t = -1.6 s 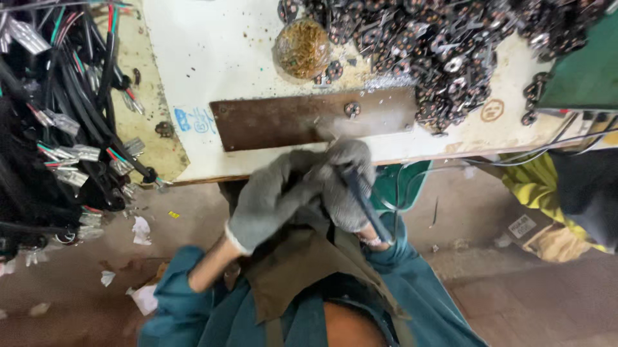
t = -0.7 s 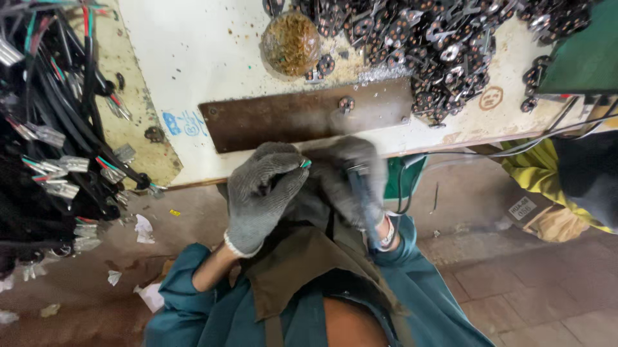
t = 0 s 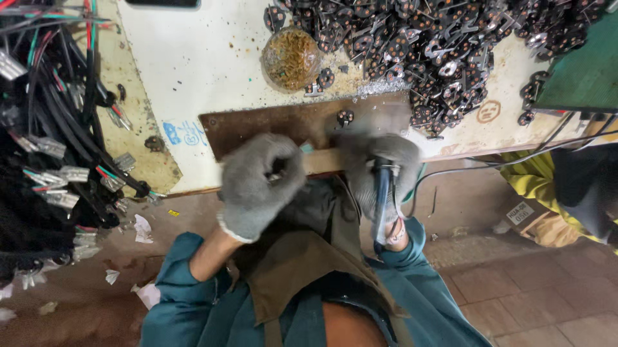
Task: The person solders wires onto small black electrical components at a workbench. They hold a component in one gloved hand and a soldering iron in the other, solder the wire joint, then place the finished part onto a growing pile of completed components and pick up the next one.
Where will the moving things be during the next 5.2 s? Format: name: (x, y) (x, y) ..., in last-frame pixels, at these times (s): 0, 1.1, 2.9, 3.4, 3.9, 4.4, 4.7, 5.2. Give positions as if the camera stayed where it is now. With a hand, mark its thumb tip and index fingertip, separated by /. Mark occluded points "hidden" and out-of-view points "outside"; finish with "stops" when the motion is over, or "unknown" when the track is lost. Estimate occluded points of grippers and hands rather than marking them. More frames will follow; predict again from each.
blue-handled soldering iron: (382, 188) (368, 193) (372, 183) (332, 188) (371, 181) (367, 183) (372, 173) (379, 180)
black cable with colored wires: (290, 164) (250, 178) (251, 172) (252, 171) (256, 175) (299, 158) stops
small round black switch component: (345, 118) (345, 118) (345, 118) (331, 114) (326, 117) (313, 122) (322, 122) (326, 129)
left hand: (297, 164)/(290, 158) (312, 144)/(308, 132) (318, 141)/(313, 131) (320, 133)/(313, 129) (323, 133)/(309, 130) (311, 156)/(308, 149) stops
right hand: (345, 145)/(384, 143) (347, 171)/(351, 165) (348, 155)/(345, 146) (325, 165)/(323, 159) (323, 160)/(331, 152) (321, 163)/(337, 161) (328, 156)/(342, 141) (335, 161)/(377, 139)

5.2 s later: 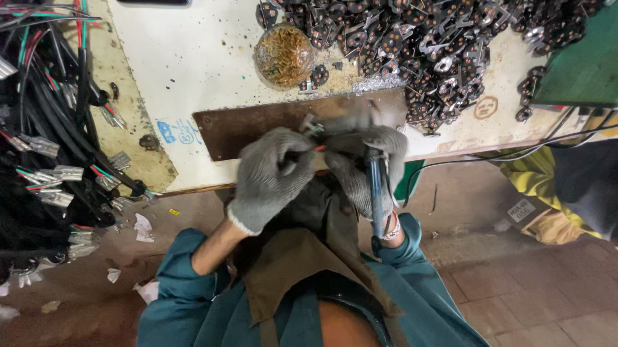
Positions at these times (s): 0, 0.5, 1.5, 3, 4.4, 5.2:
blue-handled soldering iron: (375, 178) (375, 168) (346, 176) (347, 193) (361, 189) (366, 172)
black cable with colored wires: (295, 156) (260, 136) (296, 161) (254, 171) (254, 172) (233, 174)
small round black switch component: (312, 126) (256, 91) hidden (317, 131) (316, 131) (292, 130)
left hand: (307, 154)/(302, 148) (285, 127)/(275, 122) (298, 156)/(307, 145) (311, 139)/(304, 137) (313, 146)/(308, 138) (288, 139)/(281, 137)
right hand: (330, 159)/(372, 137) (339, 144)/(342, 129) (318, 158)/(334, 145) (329, 183)/(333, 167) (330, 172)/(333, 166) (349, 136)/(357, 127)

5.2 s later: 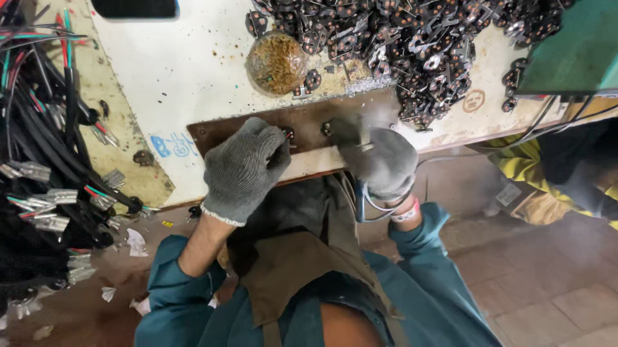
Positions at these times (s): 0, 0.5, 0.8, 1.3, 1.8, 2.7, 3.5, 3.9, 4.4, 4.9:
blue-handled soldering iron: (363, 172) (331, 174) (369, 176) (356, 171) (370, 165) (367, 163) (399, 184) (385, 200) (370, 184) (366, 182)
black cable with colored wires: (232, 183) (233, 186) (240, 184) (248, 171) hidden hidden hidden hidden hidden hidden
small round black switch component: (288, 135) (288, 135) (304, 140) (298, 147) hidden hidden hidden hidden hidden hidden
black cable with colored wires: hidden hidden hidden hidden hidden outside (327, 197) (281, 177) (296, 188) (294, 179)
left hand: (284, 144)/(278, 143) (284, 146)/(277, 140) (300, 150)/(296, 143) (261, 173)/(254, 151) (97, 196)/(33, 188) (14, 64)/outside (307, 218)/(303, 212) (288, 184)/(285, 175) (298, 190)/(299, 187) (296, 183)/(293, 176)
right hand: (344, 137)/(352, 128) (325, 151)/(323, 140) (347, 152)/(362, 140) (324, 144)/(352, 131) (345, 136)/(368, 134) (340, 138)/(363, 133) (353, 164)/(358, 161) (350, 157)/(349, 157) (318, 173)/(340, 156) (311, 176)/(319, 164)

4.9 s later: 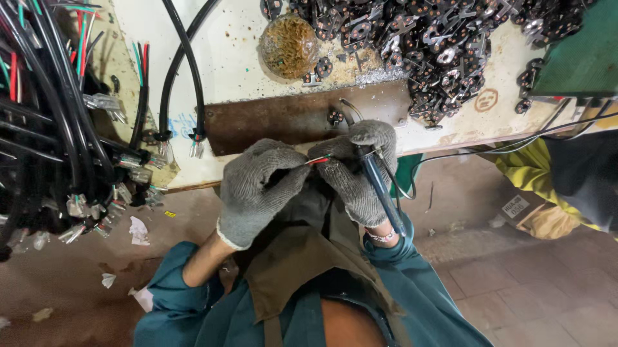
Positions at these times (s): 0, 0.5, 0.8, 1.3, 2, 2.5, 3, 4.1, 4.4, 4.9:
blue-handled soldering iron: (372, 173) (380, 191) (382, 180) (369, 187) (386, 166) (367, 160) (372, 183) (370, 179) (369, 180) (360, 178)
small round black switch component: (335, 118) (335, 118) (335, 118) (335, 118) (335, 118) (336, 116) (323, 118) stops
black cable with colored wires: (299, 167) (305, 168) (305, 162) (291, 164) (288, 134) (287, 143) (247, 174) (242, 174) stops
left hand: (302, 171)/(299, 164) (304, 179)/(307, 162) (308, 170)/(304, 159) (301, 167)/(302, 158) (305, 121)/(297, 119) (306, 134)/(299, 130) (315, 135)/(312, 124) (319, 130)/(316, 117) (321, 138)/(314, 122) (320, 138)/(314, 118)
right hand: (317, 165)/(325, 153) (317, 171)/(325, 163) (323, 160)/(332, 150) (320, 170)/(334, 157) (336, 144)/(349, 119) (335, 141)/(359, 127) (345, 161)/(357, 149) (342, 158)/(347, 146) (346, 146)/(354, 157) (338, 160)/(339, 151)

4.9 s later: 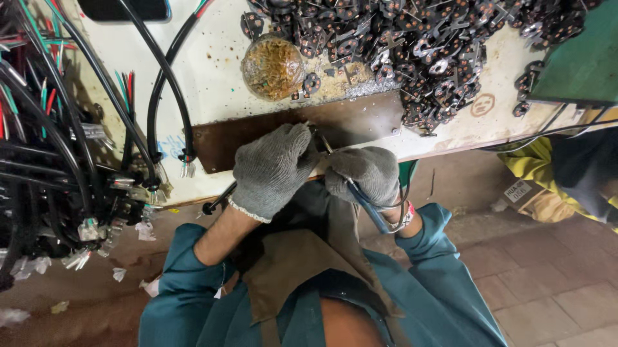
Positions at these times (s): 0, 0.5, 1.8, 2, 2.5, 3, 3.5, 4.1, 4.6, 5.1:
blue-handled soldering iron: (353, 188) (376, 178) (355, 198) (367, 179) (369, 186) (381, 171) (347, 180) (352, 174) (360, 196) (360, 193)
small round black switch component: (312, 130) (313, 130) (306, 142) (292, 130) (298, 139) (237, 60) hidden hidden (314, 138) (313, 135)
black cable with colored wires: (234, 187) (233, 186) (285, 167) (283, 164) (287, 170) (227, 126) (268, 177) (234, 190) stops
left hand: (312, 150)/(305, 130) (311, 141)/(305, 136) (306, 171)/(307, 158) (300, 166)/(300, 158) (307, 169)/(303, 162) (275, 95)/(264, 98) (303, 167)/(302, 159) (308, 147)/(305, 139) (306, 145)/(304, 138) (310, 149)/(306, 140)
right hand: (331, 170)/(332, 162) (362, 153)/(361, 149) (321, 171)/(319, 158) (321, 175)/(334, 161) (318, 168)/(331, 163) (341, 143)/(350, 133) (322, 161)/(331, 150) (314, 156)/(331, 137) (335, 173)/(335, 165) (335, 174)/(336, 166)

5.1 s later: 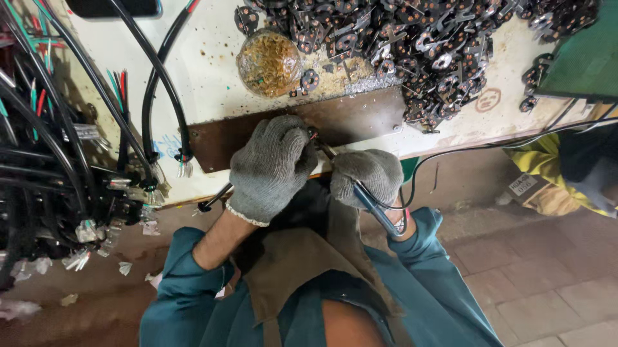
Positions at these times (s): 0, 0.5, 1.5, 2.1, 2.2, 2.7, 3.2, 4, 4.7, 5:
blue-handled soldering iron: (361, 191) (362, 189) (376, 182) (388, 156) (402, 156) (372, 183) (365, 165) (373, 188) (374, 175) (369, 166)
small round black switch component: (312, 133) (314, 134) (315, 133) (286, 133) (285, 133) (286, 132) (287, 132) (302, 140) hidden hidden
black cable with colored wires: (230, 187) (232, 185) (232, 185) (209, 188) (208, 189) (208, 192) (208, 191) (218, 190) (254, 138) hidden
small round black switch component: hidden hidden hidden hidden hidden (340, 119) (336, 125) (326, 121) stops
left hand: (309, 148)/(305, 138) (309, 150)/(306, 139) (307, 149)/(304, 140) (282, 143)/(275, 142) (282, 144)/(275, 141) (281, 144)/(277, 140) (284, 144)/(278, 140) (295, 156)/(289, 148) (251, 172)/(251, 141) (202, 119)/(157, 88)
right hand: (336, 172)/(337, 163) (335, 174)/(338, 164) (336, 165)/(341, 153) (371, 95)/(391, 97) (372, 93)/(396, 85) (337, 146)/(358, 143) (336, 139)/(355, 134) (338, 155)/(353, 140) (340, 142)/(373, 138) (343, 139)/(369, 136)

